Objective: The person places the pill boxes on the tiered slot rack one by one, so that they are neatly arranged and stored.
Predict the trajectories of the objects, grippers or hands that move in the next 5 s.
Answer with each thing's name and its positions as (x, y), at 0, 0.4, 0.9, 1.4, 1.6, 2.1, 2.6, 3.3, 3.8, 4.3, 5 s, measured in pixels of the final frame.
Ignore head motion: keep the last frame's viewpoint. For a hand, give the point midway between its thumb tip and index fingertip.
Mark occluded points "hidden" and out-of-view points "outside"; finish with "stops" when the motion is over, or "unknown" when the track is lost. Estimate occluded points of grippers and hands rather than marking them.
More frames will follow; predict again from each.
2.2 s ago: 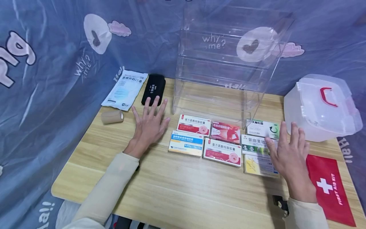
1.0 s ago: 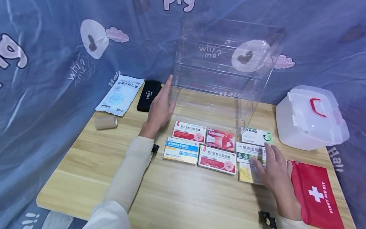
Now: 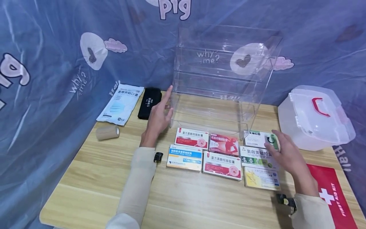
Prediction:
white and green pill box with arrow logo: (260, 140) (260, 140) (260, 140) (261, 138) (261, 138) (261, 138) (262, 139) (270, 133) (295, 102) (274, 59) (235, 19)
right hand: (274, 137) (274, 131) (277, 131) (276, 138) (276, 139) (277, 140) (279, 139) (293, 132) (325, 106) (307, 58) (261, 13)

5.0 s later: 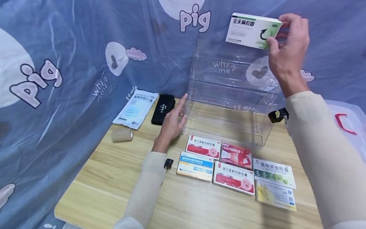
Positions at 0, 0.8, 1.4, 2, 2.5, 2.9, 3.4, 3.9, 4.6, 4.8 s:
white and green pill box with arrow logo: (253, 32) (222, 47) (218, 46) stops
right hand: (280, 26) (246, 39) (242, 38) (249, 39) (274, 46) (295, 62) (308, 98) (298, 132) (284, 159) (280, 163)

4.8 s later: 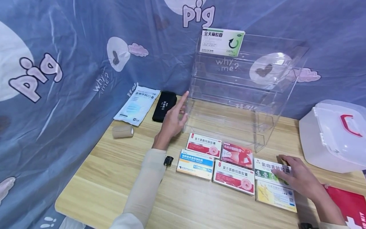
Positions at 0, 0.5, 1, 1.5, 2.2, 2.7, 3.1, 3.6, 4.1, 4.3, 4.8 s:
white pill box with green picture strip: (273, 172) (273, 172) (274, 172) (273, 171) (276, 173) (280, 168) (286, 160) (297, 138) (303, 99) (308, 79) (312, 36)
right hand: (281, 163) (282, 172) (284, 173) (284, 173) (288, 174) (301, 168) (310, 163) (323, 142) (337, 101) (342, 82) (350, 34)

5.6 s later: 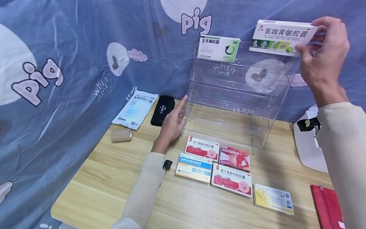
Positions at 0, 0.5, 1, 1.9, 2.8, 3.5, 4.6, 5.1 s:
white pill box with green picture strip: (283, 39) (275, 39) (265, 49) (260, 52) stops
right hand: (312, 29) (304, 26) (294, 36) (290, 44) (291, 45) (295, 78) (259, 148) (254, 158)

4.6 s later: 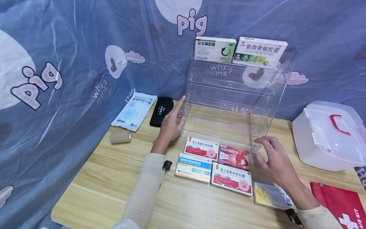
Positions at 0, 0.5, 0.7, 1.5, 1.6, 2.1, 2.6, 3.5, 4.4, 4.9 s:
red pill box with figure: (234, 156) (234, 156) (234, 157) (233, 158) (234, 158) (233, 158) (234, 159) (236, 160) (249, 134) (251, 113)
right hand: (260, 148) (254, 158) (250, 161) (248, 162) (248, 163) (250, 161) (250, 163) (252, 160) (270, 136) (274, 115)

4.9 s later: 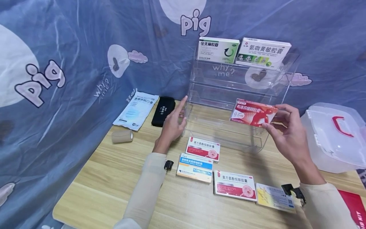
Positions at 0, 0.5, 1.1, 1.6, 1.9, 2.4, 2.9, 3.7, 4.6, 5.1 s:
red pill box with figure: (254, 114) (261, 81) (253, 61) (232, 75) (223, 74) (210, 72) stops
right hand: (277, 116) (282, 84) (274, 60) (250, 72) (244, 70) (233, 67) (233, 68) (250, 85) (273, 132) (257, 159)

